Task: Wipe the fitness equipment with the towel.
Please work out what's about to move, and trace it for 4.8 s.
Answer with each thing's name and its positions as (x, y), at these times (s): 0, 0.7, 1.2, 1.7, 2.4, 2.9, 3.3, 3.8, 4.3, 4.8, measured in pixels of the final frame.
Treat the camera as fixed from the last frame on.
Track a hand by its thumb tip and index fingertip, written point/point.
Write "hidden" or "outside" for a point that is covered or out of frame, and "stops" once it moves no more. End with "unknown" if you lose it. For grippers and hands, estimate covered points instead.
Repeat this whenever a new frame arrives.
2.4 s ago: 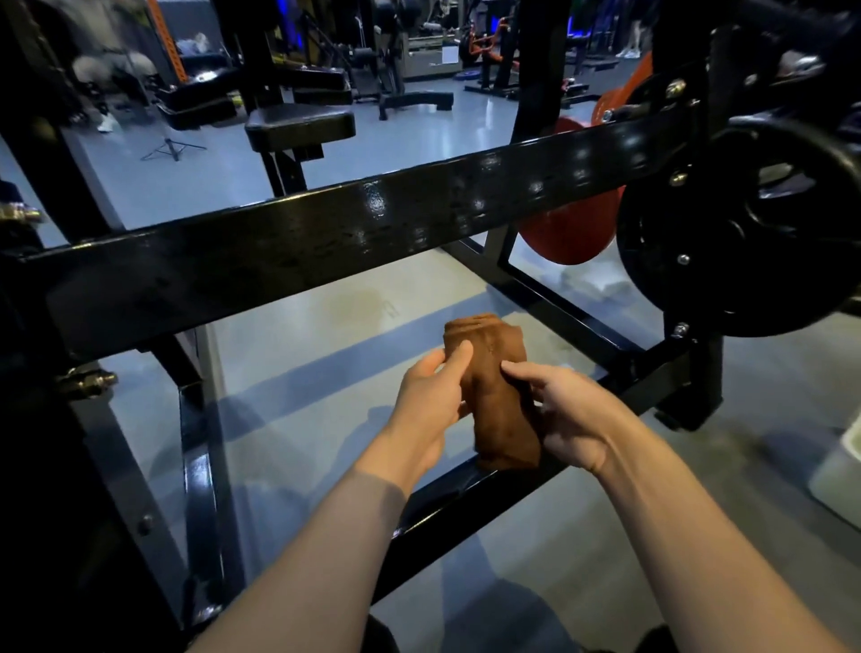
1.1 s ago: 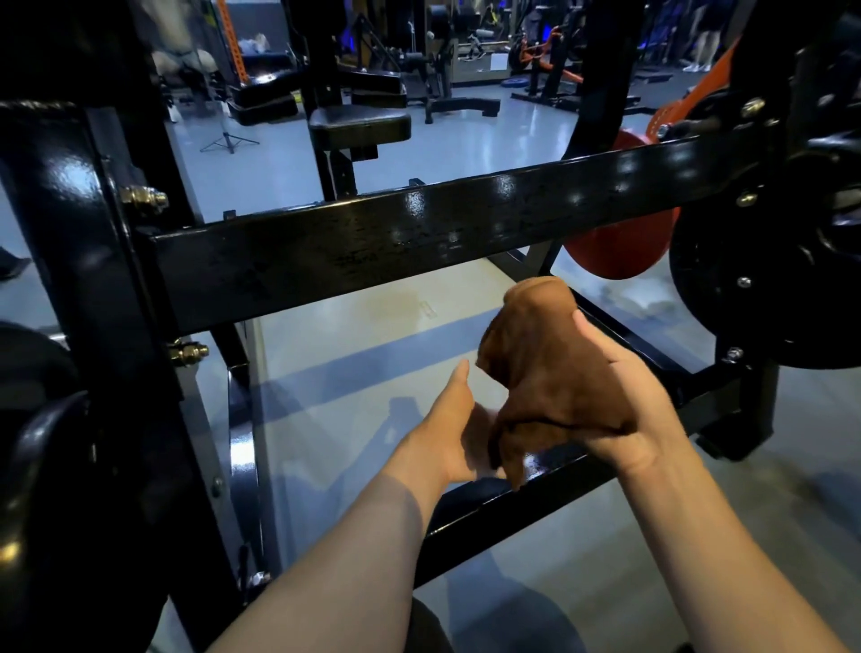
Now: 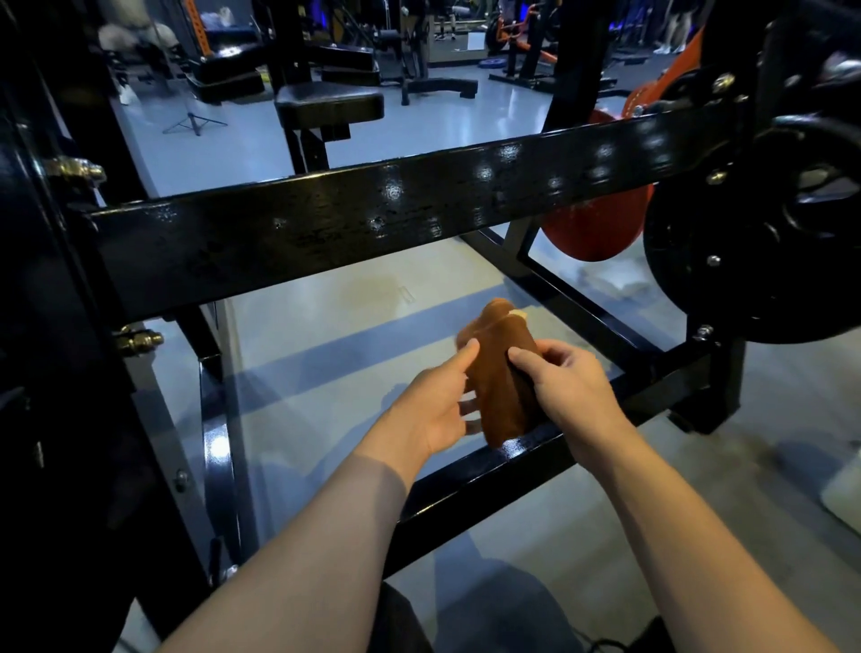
brown towel: (502, 373) (444, 375) (484, 438) (258, 547) (274, 550) (271, 564) (531, 409) (522, 414) (562, 400) (600, 376)
left hand: (479, 337)/(498, 358) (457, 340)/(452, 351) (354, 418)/(339, 446) (250, 423)/(255, 423) (250, 435)/(260, 422) (269, 457)/(278, 446) (345, 444)/(353, 448) (453, 415)/(450, 428) (524, 393)/(520, 410) (529, 399)/(523, 427)
right hand: (512, 348)/(505, 351) (433, 398)/(462, 349) (481, 457)/(492, 443) (262, 610)/(255, 550) (296, 590)/(284, 544) (256, 598)/(249, 560) (537, 421)/(531, 404) (537, 428)/(525, 408) (579, 420)/(565, 402) (612, 393)/(606, 381)

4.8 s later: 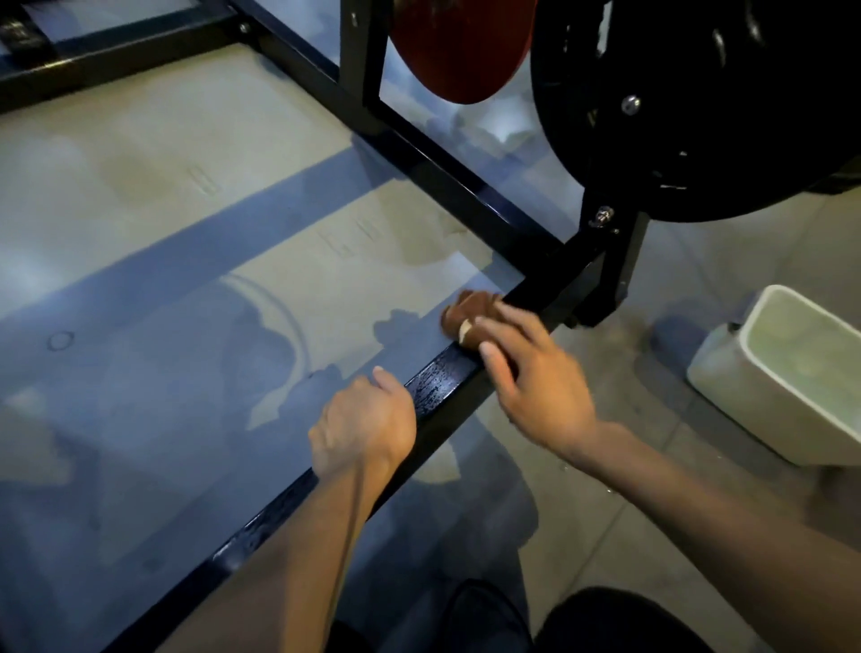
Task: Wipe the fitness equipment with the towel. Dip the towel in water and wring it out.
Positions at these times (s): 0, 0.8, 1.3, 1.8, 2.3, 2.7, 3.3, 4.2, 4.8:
brown towel: (471, 318) (566, 247) (554, 264) (402, 398) outside (105, 649) (474, 367) (772, 397) outside
left hand: (373, 368)/(374, 398) (373, 373)/(377, 407) (369, 377)/(370, 404) (199, 427)/(220, 441) outside outside (264, 439)/(280, 445) (765, 350)/(746, 354) outside
right hand: (488, 348)/(480, 322) (573, 237)/(631, 272) (544, 254)/(592, 293) (381, 401)/(464, 426) outside outside (455, 357)/(457, 364) (822, 348)/(781, 363) outside

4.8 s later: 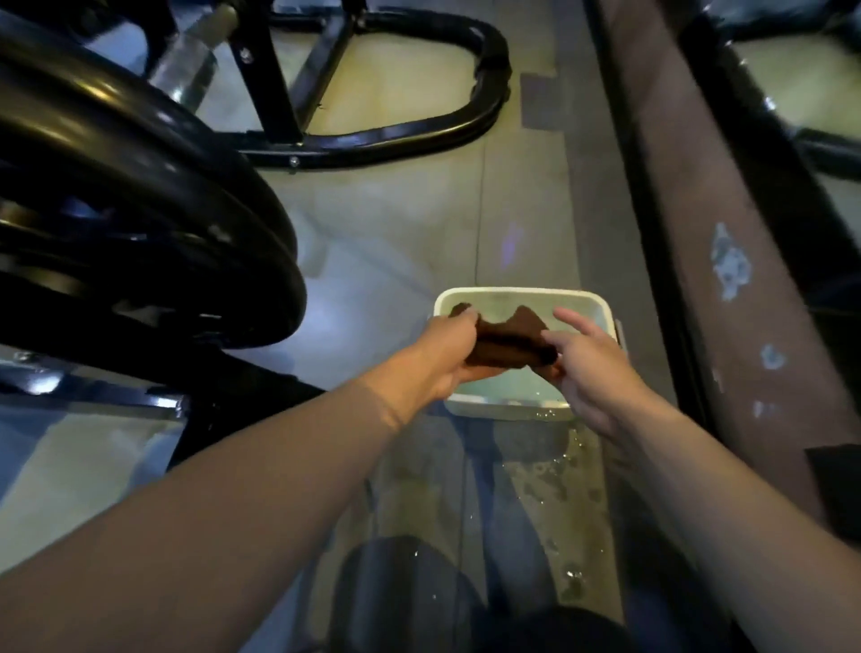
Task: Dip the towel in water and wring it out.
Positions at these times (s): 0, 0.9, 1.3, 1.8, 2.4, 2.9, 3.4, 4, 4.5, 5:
brown towel: (507, 342) (503, 381) (509, 350) (524, 353) (525, 350) (525, 347) (529, 357) (510, 382) (524, 339) (502, 346)
left hand: (477, 317)/(486, 325) (488, 366)/(484, 361) (491, 336)/(489, 344) (483, 344)/(493, 350) (470, 377)/(475, 371) (497, 334)/(493, 336) (482, 337)/(487, 346) (482, 361)/(478, 367) (476, 325)/(496, 326) (501, 326)/(512, 310)
right hand: (545, 336)/(542, 309) (527, 396)/(532, 399) (528, 337)/(531, 351) (545, 325)/(540, 329) (555, 388)/(551, 385) (556, 321)/(554, 317) (561, 324)/(554, 337) (559, 374)/(546, 379) (564, 311)/(562, 308) (545, 322)/(540, 297)

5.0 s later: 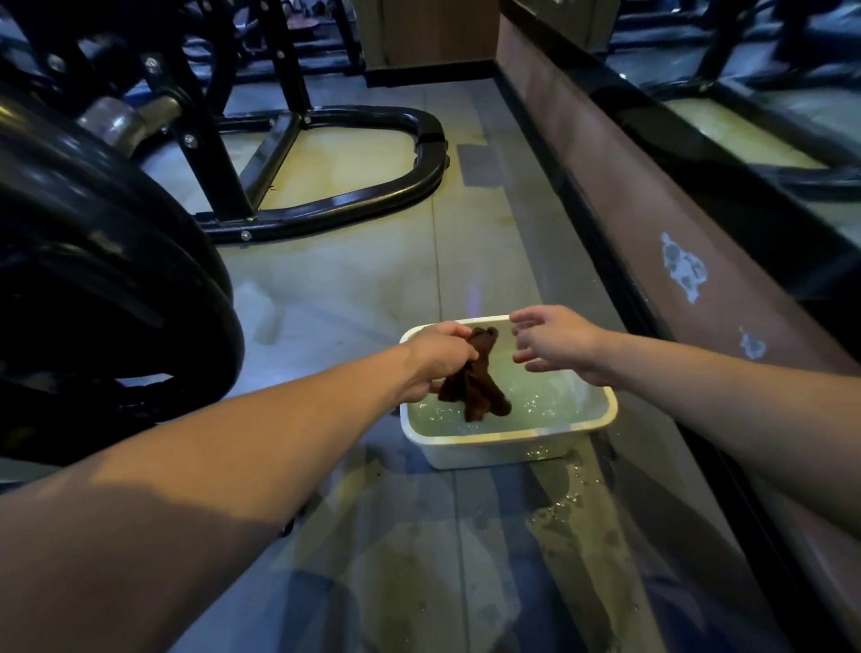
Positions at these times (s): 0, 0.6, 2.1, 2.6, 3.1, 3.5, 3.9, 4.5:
brown towel: (476, 377) (471, 363) (499, 359) (494, 341) (490, 339) (494, 343) (487, 359) (489, 349)
left hand: (472, 355)/(480, 336) (456, 315)/(473, 332) (473, 376)/(486, 352) (516, 324)/(529, 366) (472, 352)/(467, 343) (480, 362)/(480, 346) (518, 365)/(516, 371) (478, 345)/(478, 325)
right hand: (517, 343)/(507, 320) (468, 349)/(459, 346) (500, 381)/(499, 355) (504, 345)/(501, 303) (502, 352)/(516, 354) (500, 371)/(490, 342) (499, 346)/(485, 314) (498, 376)/(505, 378)

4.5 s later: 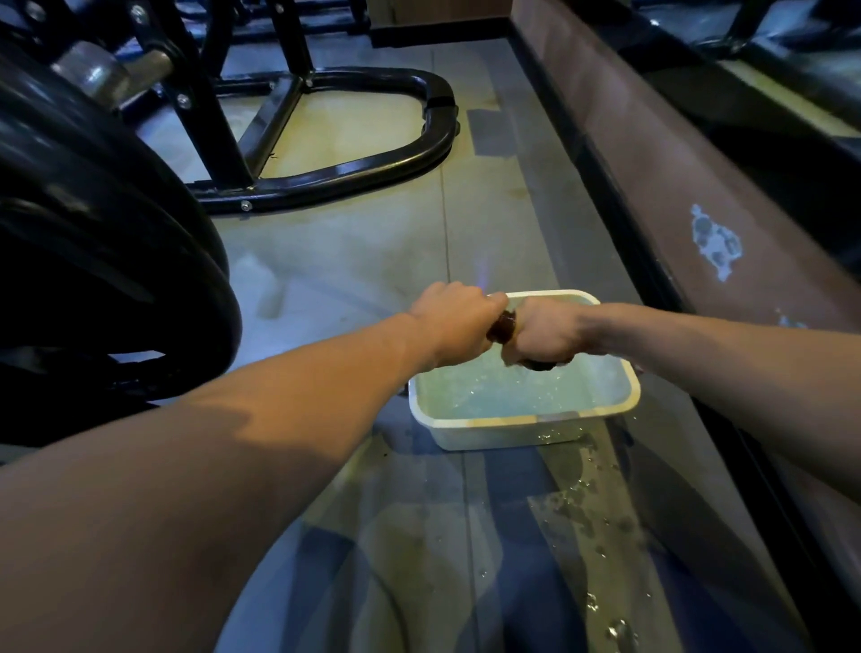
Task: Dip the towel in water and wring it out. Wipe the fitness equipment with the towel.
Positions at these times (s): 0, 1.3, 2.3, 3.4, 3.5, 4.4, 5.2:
brown towel: (504, 329) (516, 312) (506, 316) (511, 338) (515, 332) (818, 259) hidden
left hand: (492, 324)/(493, 302) (499, 334)/(494, 331) (494, 319)/(485, 328) (495, 330)/(495, 315) (486, 332)/(488, 323) (687, 172)/(830, 220) unknown
right hand: (513, 357)/(521, 359) (518, 317)/(539, 325) (511, 349)/(505, 268) (496, 376)/(508, 365) (498, 361)/(510, 345) outside/(819, 218) unknown

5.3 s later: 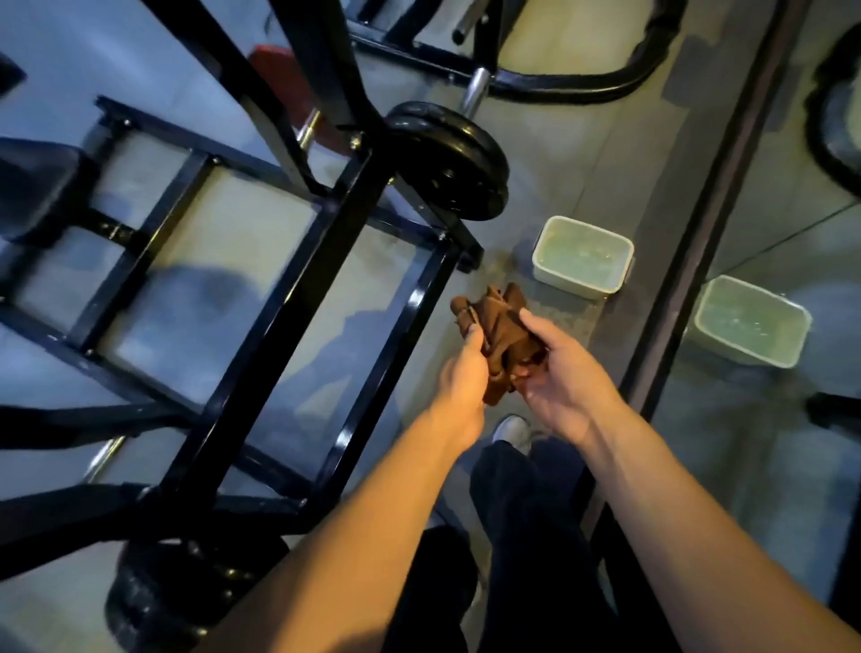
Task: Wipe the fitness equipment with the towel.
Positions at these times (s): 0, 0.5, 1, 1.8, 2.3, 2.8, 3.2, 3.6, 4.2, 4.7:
brown towel: (500, 339) (353, 425) (186, 595) outside outside outside outside outside outside outside
left hand: (480, 328)/(508, 336) (254, 444)/(311, 414) outside/(132, 651) outside outside outside outside outside outside outside
right hand: (519, 314)/(495, 316) (391, 375)/(371, 394) (216, 482)/(173, 508) outside outside outside outside outside outside outside

